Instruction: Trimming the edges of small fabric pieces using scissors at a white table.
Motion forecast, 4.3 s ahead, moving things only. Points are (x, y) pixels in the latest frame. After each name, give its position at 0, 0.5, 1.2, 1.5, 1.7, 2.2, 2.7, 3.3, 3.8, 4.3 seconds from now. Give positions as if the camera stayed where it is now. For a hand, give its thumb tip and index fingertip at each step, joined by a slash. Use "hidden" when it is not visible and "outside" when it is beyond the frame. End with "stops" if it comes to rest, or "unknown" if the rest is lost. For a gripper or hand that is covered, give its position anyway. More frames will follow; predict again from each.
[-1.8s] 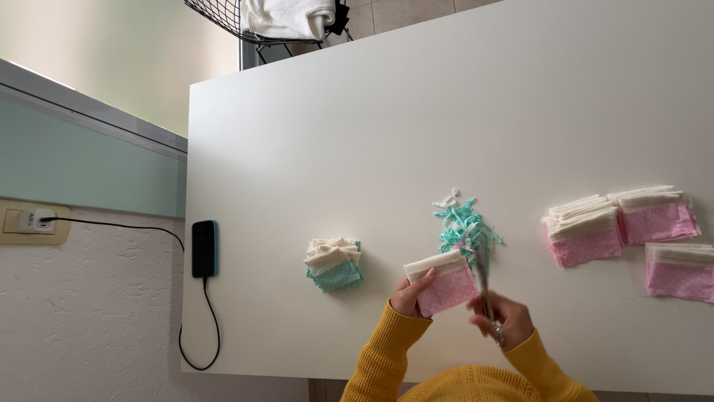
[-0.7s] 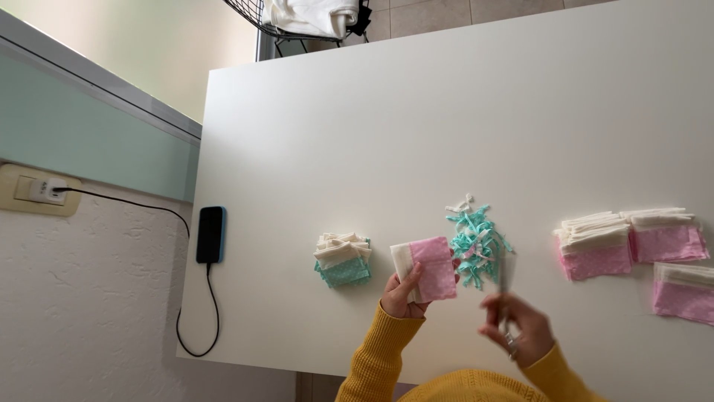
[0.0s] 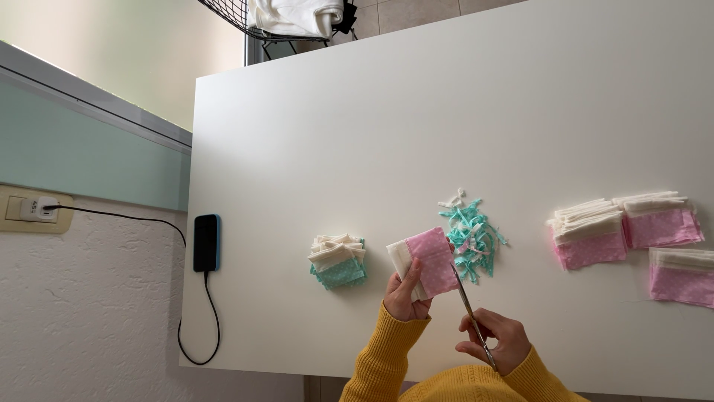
metal scissors: (470, 313) (473, 310) (476, 305) (476, 302) (478, 302) (480, 297) (473, 296) (582, 305) (659, 280) (634, 234)
pink and white fabric piece: (424, 264) (427, 264) (438, 273) (441, 273) (442, 273) (449, 281) (409, 296) (366, 309) stops
pink and white fabric piece: (590, 242) (590, 242) (590, 242) (590, 242) (590, 242) (590, 242) (590, 242) (590, 242) (594, 227) (599, 226)
left hand: (414, 263)/(425, 254) (414, 264)/(426, 256) (427, 270)/(438, 264) (428, 270)/(439, 264) (431, 270)/(440, 265) (438, 276)/(449, 271) (403, 297)/(409, 290) (539, 265)/(542, 249) (570, 215)/(567, 214) (583, 230)/(579, 225)
right hand: (457, 346)/(467, 330) (459, 343)/(474, 333) (460, 335)/(470, 324) (459, 329)/(472, 326) (462, 329)/(474, 327) (461, 321)/(471, 316) (466, 311)/(466, 321) (546, 312)/(550, 309) (619, 290)/(629, 286) (597, 236)/(627, 230)

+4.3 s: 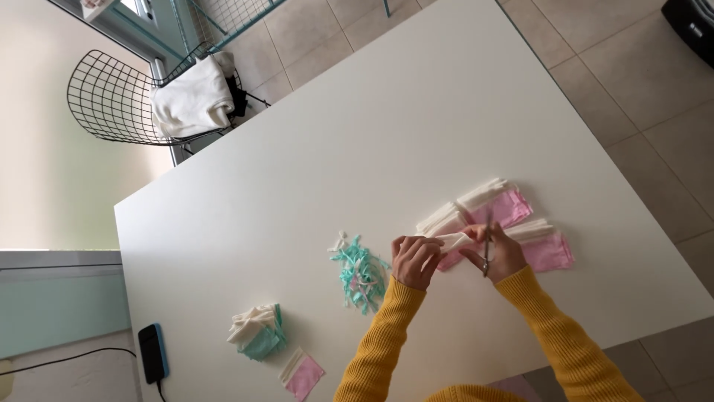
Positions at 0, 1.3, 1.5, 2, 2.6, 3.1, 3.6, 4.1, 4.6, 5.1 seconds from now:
metal scissors: (488, 243) (408, 296) (425, 346) (408, 352) (408, 348) (410, 349) (397, 346) (401, 340) stops
pink and white fabric piece: (451, 248) (351, 348) (334, 340) (330, 340) (336, 337) (334, 340) (337, 346) (338, 347) (344, 344) (349, 344)
left hand: (442, 254)/(437, 252) (333, 343)/(349, 321) (320, 332)/(335, 316) (318, 332)/(332, 321) (324, 328)/(335, 319) (319, 331)/(332, 321) (324, 343)/(339, 329) (326, 341)/(342, 327) (329, 339)/(345, 325) (334, 339)/(350, 326)
right hand: (462, 253)/(480, 241) (388, 338)/(396, 320) (426, 387)/(419, 360) (407, 396)/(404, 363) (407, 389)/(415, 368) (407, 390)/(418, 371) (394, 390)/(403, 365) (399, 380)/(410, 365) (397, 385)/(404, 363) (397, 372)/(409, 362)

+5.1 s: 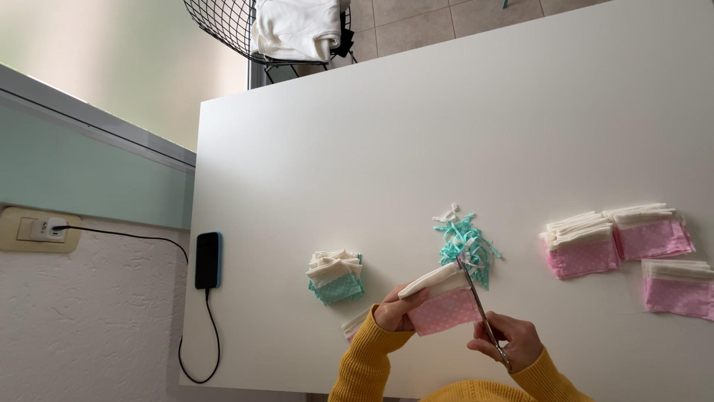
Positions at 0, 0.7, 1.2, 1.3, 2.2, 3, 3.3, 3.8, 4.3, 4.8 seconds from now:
metal scissors: (481, 310) (478, 239) (433, 348) (462, 340) (475, 325) (476, 321) (476, 314) (476, 311) (480, 304) (488, 306)
pink and white fabric piece: (441, 300) (424, 280) (418, 289) (415, 287) (422, 284) (425, 282) (433, 288) (436, 289) (445, 297) (394, 291)
left hand: (421, 292)/(437, 285) (410, 273)/(423, 263) (401, 281)/(420, 276) (408, 282)/(422, 270) (414, 278)/(422, 275) (417, 280)/(423, 276) (424, 283)/(431, 279) (427, 285)/(435, 281) (438, 293)/(447, 287) (383, 290)/(387, 279)
right hand: (469, 344)/(482, 338) (451, 272)/(456, 257) (440, 321)/(440, 316) (451, 331)/(459, 313) (465, 363)/(477, 348) (466, 357)/(476, 344) (462, 349)/(473, 335) (464, 346)/(475, 336) (466, 338)/(479, 328) (477, 326)/(485, 330)

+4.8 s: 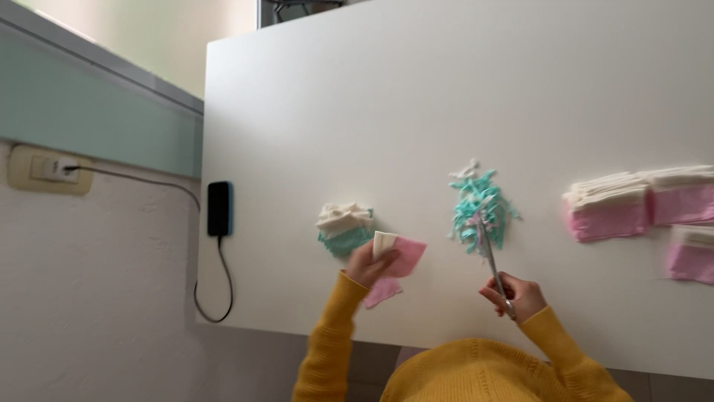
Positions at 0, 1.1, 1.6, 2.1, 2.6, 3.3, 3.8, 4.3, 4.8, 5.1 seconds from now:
metal scissors: (494, 271) (613, 298) (647, 230) (509, 241) (517, 297) (511, 302) (508, 302) (509, 300) (503, 289) (502, 287)
pink and white fabric piece: (399, 255) (368, 291) stops
pink and white fabric piece: (608, 214) (606, 202) (608, 248) (542, 232) (456, 245) (449, 259) (452, 261) (454, 260) stops
left hand: (388, 254)/(392, 243) (541, 203)/(536, 199) (552, 228)/(552, 206) (478, 251)/(500, 228) (426, 239)/(435, 236) (435, 249)/(451, 241) (438, 263)/(448, 243) (439, 261)/(453, 245) stops
right hand: (481, 290)/(489, 294) (582, 308)/(588, 308) (586, 250)/(610, 247) (497, 252)/(510, 245) (505, 328)/(504, 302) (499, 335)/(502, 313) (493, 332)/(502, 313) (497, 331)/(508, 319) (490, 322)/(501, 309) (485, 316)/(499, 307)

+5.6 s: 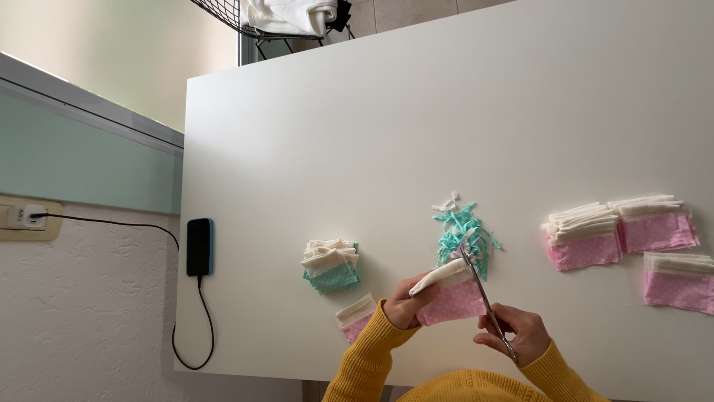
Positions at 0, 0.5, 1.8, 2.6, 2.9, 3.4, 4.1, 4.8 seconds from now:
metal scissors: (488, 306) (492, 281) (477, 322) (479, 317) (478, 317) (479, 309) (485, 302) (484, 296)
pink and white fabric piece: (448, 294) (438, 282) (426, 267) (428, 270) (429, 270) (440, 278) (454, 289) (398, 287)
left hand: (434, 292)/(448, 273) (424, 282)/(436, 263) (408, 264)/(415, 257) (408, 265)/(419, 258) (409, 265)/(418, 261) (420, 273)/(429, 271) (432, 281)/(444, 280) (387, 287)/(392, 294)
right hand: (475, 339)/(486, 328) (476, 309)/(475, 298) (465, 358)/(468, 338) (466, 346)/(477, 337) (466, 348)/(478, 340) (463, 336)/(475, 329) (467, 329)/(477, 316) (473, 315)/(477, 319)

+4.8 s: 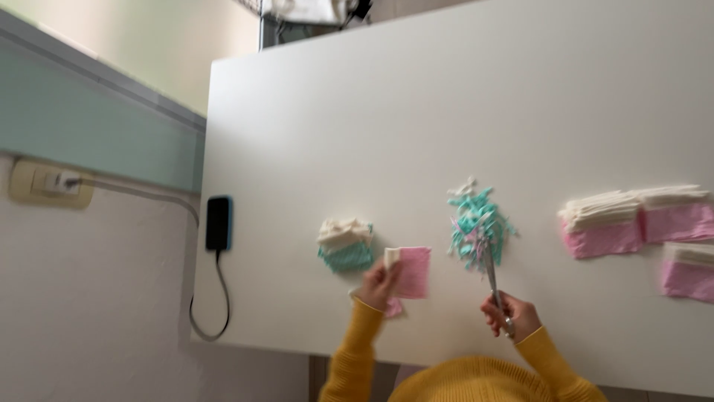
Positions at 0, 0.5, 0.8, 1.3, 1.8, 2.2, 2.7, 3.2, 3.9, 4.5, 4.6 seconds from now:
metal scissors: (494, 287) (505, 296) (571, 308) (600, 315) (661, 263) (600, 255) (525, 281) (509, 310) (513, 318) stops
pink and white fabric piece: (408, 271) (380, 298) (373, 301) stops
pink and white fabric piece: (601, 232) (601, 232) (601, 232) (595, 229) (597, 268) (561, 242) (461, 258) (454, 269) (456, 279) stops
left hand: (396, 271)/(402, 279) (370, 280)/(366, 270) (544, 238)/(538, 235) (561, 218)/(561, 212) (579, 255)/(573, 244) (521, 253)/(508, 219) (441, 249)/(454, 237) (436, 264)/(442, 258) (441, 270)/(457, 255) stops
right hand: (482, 305)/(486, 309) (502, 305)/(490, 312) (546, 314)/(543, 315) (573, 322)/(571, 322) (604, 279)/(627, 271) (557, 257)/(580, 251) (508, 321)/(515, 300) (495, 344)/(502, 323) (500, 351)/(508, 333) stops

